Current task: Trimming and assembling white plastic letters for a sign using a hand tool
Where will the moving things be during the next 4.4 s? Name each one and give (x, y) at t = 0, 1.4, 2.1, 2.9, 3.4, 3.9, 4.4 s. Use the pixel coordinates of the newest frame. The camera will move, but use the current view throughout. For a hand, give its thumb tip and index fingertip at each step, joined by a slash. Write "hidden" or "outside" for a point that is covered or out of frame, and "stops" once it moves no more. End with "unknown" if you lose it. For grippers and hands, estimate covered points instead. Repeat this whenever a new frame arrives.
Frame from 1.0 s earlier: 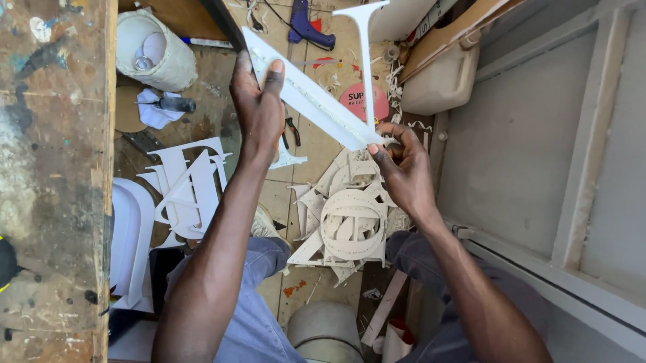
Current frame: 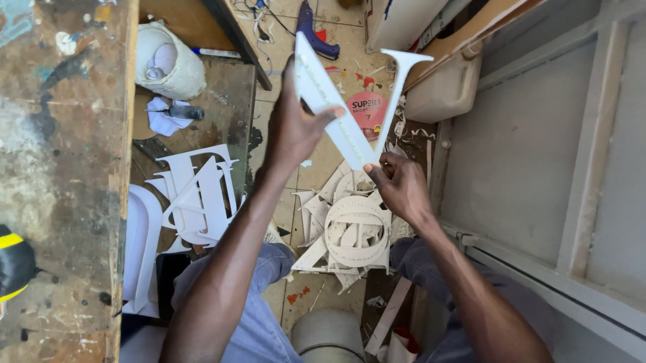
white plastic letter N: (334, 105) (345, 79) (368, 76) (386, 80) (376, 76) (375, 70) (368, 68)
left hand: (339, 112)/(291, 55) (368, 131)/(365, 125) (375, 132)/(360, 102) (377, 148)/(371, 101) (382, 151)/(365, 93) (375, 142)/(363, 106) (370, 134)/(357, 101)
right hand: (368, 166)/(373, 160) (382, 154)/(382, 147) (382, 154)/(380, 152) (379, 160)/(389, 156) (386, 154)/(388, 151) (389, 153)/(386, 151) (384, 156)/(383, 155)

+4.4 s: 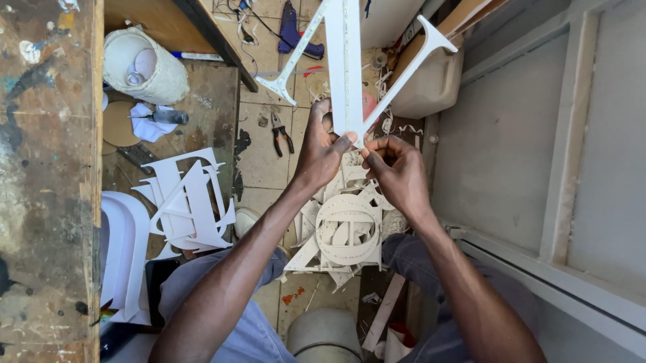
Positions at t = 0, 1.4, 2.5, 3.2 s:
white plastic letter N: (345, 67) (353, 55) (326, 69) (309, 82)
left hand: (351, 133)/(337, 99) (345, 125)/(334, 88) (350, 124)/(344, 106) (336, 107)/(339, 103)

